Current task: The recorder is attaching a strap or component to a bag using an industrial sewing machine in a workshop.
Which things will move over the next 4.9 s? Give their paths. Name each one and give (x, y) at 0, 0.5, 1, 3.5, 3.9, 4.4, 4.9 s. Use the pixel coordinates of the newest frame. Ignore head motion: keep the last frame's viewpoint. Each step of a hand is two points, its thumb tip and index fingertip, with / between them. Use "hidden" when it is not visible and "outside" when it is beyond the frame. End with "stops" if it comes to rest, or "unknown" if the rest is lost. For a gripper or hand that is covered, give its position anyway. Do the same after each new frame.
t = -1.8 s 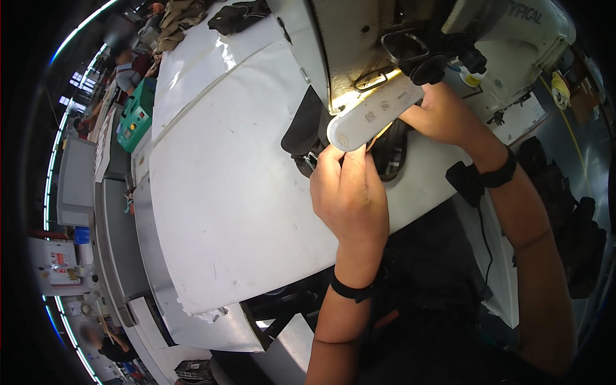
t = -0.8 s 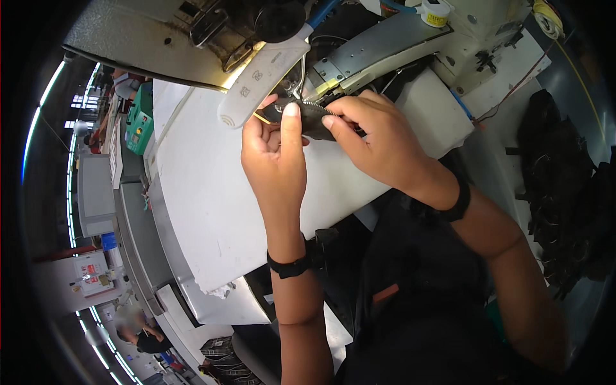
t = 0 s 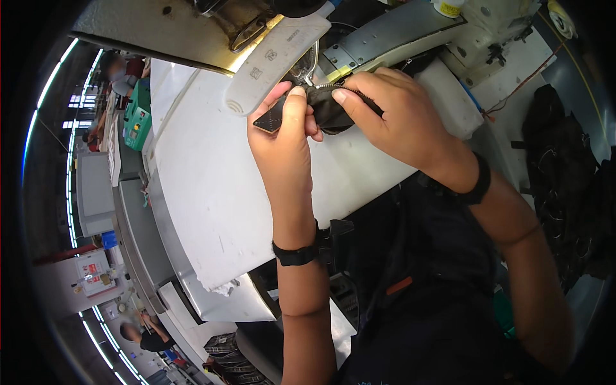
dark bag with plaid lining: (325, 104) (326, 107) (325, 110) (341, 92) (350, 89) (298, 108) (299, 118)
left hand: (298, 90)/(291, 86) (297, 93)/(289, 86) (294, 89)/(287, 84) (297, 88)/(288, 74) (294, 86)/(285, 70) (261, 152)/(254, 140) (275, 188)/(260, 182)
right hand: (343, 96)/(356, 99) (330, 104)/(343, 110) (330, 95)/(351, 114) unknown

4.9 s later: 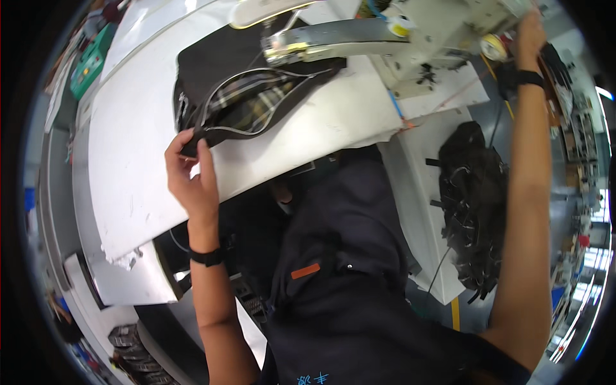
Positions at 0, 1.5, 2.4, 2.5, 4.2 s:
dark bag with plaid lining: (245, 82) (237, 91) (242, 80) (244, 79) hidden
blue thread snips: (396, 105) (324, 122) (378, 91) (386, 88) hidden
left hand: (203, 141)/(192, 131) (217, 137)/(197, 124) (224, 137)/(204, 117) (223, 136)/(203, 116) (130, 69)/(138, 45)
right hand: (527, 8)/(526, 13) (313, 135)/(321, 127) (365, 97)/(374, 91) (370, 93)/(378, 86) (376, 95)/(376, 92)

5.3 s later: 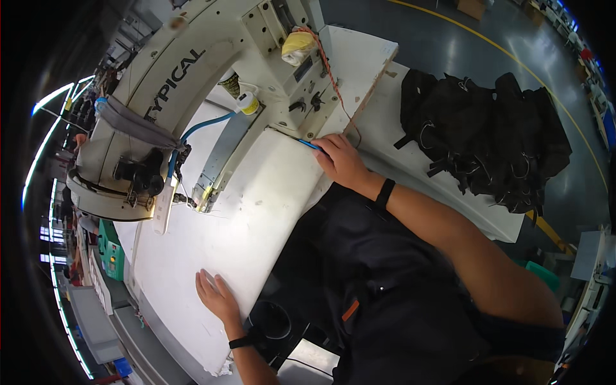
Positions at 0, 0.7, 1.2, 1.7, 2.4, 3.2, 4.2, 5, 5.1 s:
dark bag with plaid lining: (544, 130) (544, 130) (552, 131) (516, 186) (205, 304) (211, 291) (231, 282) (233, 291) (231, 292)
left hand: (215, 279)/(202, 272) (216, 280)/(203, 276) (218, 278)/(203, 274) (211, 275)/(198, 270) (228, 344)/(218, 335) (235, 325)/(228, 315) (238, 316)/(223, 300) (246, 325)/(240, 318) (247, 325)/(240, 318)
right hand: (317, 155)/(315, 144) (458, 108)/(462, 91) (560, 121)/(569, 124) (550, 147)/(554, 143) (236, 281)/(231, 271) (215, 276)/(219, 279) (293, 295)/(267, 294) (280, 292)/(262, 283) (278, 292)/(256, 285)

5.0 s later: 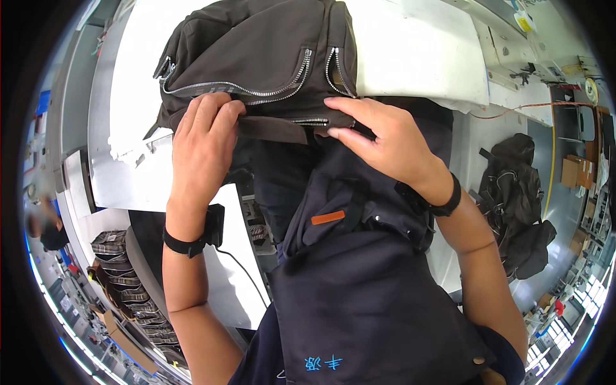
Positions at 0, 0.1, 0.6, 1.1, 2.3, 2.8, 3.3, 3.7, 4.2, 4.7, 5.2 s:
dark bag with plaid lining: (262, 69) (259, 68) (257, 80) (269, 62) (212, 44) (239, 28) (182, 52) (207, 55) (215, 54) (222, 40) (107, 51)
left hand: (230, 124)/(238, 108) (232, 125)/(238, 109) (235, 166)/(235, 152) (196, 98)/(180, 86) (139, 44)/(138, 38) (202, 40)/(197, 30) (145, 79)/(145, 65) (160, 72)/(156, 70) (162, 61)/(164, 61) (175, 44)/(170, 52) unknown
right hand: (339, 131)/(334, 100) (342, 129)/(337, 94) outside outside/(365, 4) (383, 4)/(360, 20) (346, 17)/(343, 37) (356, 36)/(347, 35) (381, 32)/(371, 47) (386, 32)/(375, 47) (381, 32)/(371, 47) (380, 32)/(368, 48)

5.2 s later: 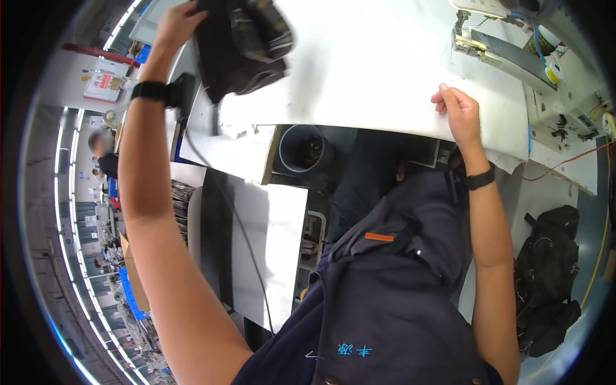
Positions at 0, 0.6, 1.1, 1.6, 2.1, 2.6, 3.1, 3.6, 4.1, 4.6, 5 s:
dark bag with plaid lining: (241, 43) (210, 72) (203, 62) (161, 72) hidden hidden hidden hidden (221, 107) stops
dark bag with plaid lining: (556, 329) (556, 329) (556, 329) (556, 329) (556, 329) (549, 330) hidden (386, 87) (372, 119) (368, 119) (368, 141)
left hand: (203, 13)/(198, 9) (196, 57)/(198, 50) (120, 65)/(126, 52) (172, 80)/(177, 71) (280, 106)/(277, 100) (313, 89)/(313, 80) (315, 88)/(314, 77) (321, 146)/(327, 126) (342, 151)/(356, 158) (366, 190)/(371, 196) (330, 198)/(330, 197)
right hand: (443, 88)/(434, 100) (438, 93)/(433, 106) (346, 91)/(350, 69) (414, 110)/(411, 99) (569, 280)/(582, 282) (556, 340)/(550, 350) unknown

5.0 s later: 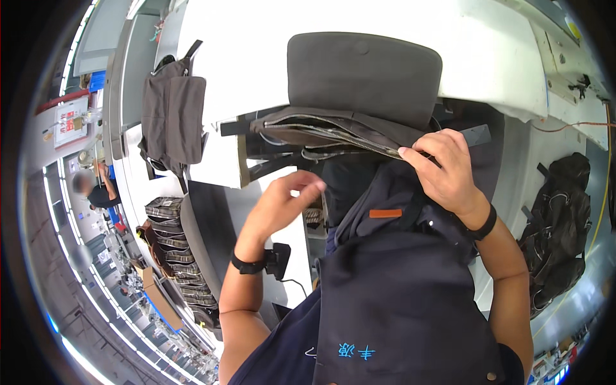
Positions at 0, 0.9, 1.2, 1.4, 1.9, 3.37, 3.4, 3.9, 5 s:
dark bag with plaid lining: (351, 111) (363, 120) (359, 119) (343, 114) (300, 106) (308, 108) (310, 109) (439, 197) (402, 170)
left hand: (320, 187)/(320, 183) (267, 124)/(267, 133) (258, 129)/(259, 131) (256, 137)/(250, 118) (137, 62)/(141, 36) (345, 191)/(308, 149) (346, 192)/(309, 150) (340, 206)/(322, 166) (336, 131)/(315, 116)
right hand: (416, 157)/(406, 150) (445, 184)/(453, 161) (440, 188)/(444, 171) (432, 186)/(437, 170) (441, 209)/(423, 205) (186, 318)/(181, 270) (194, 322)/(188, 271) (415, 308)/(438, 249) (383, 162)/(393, 156)

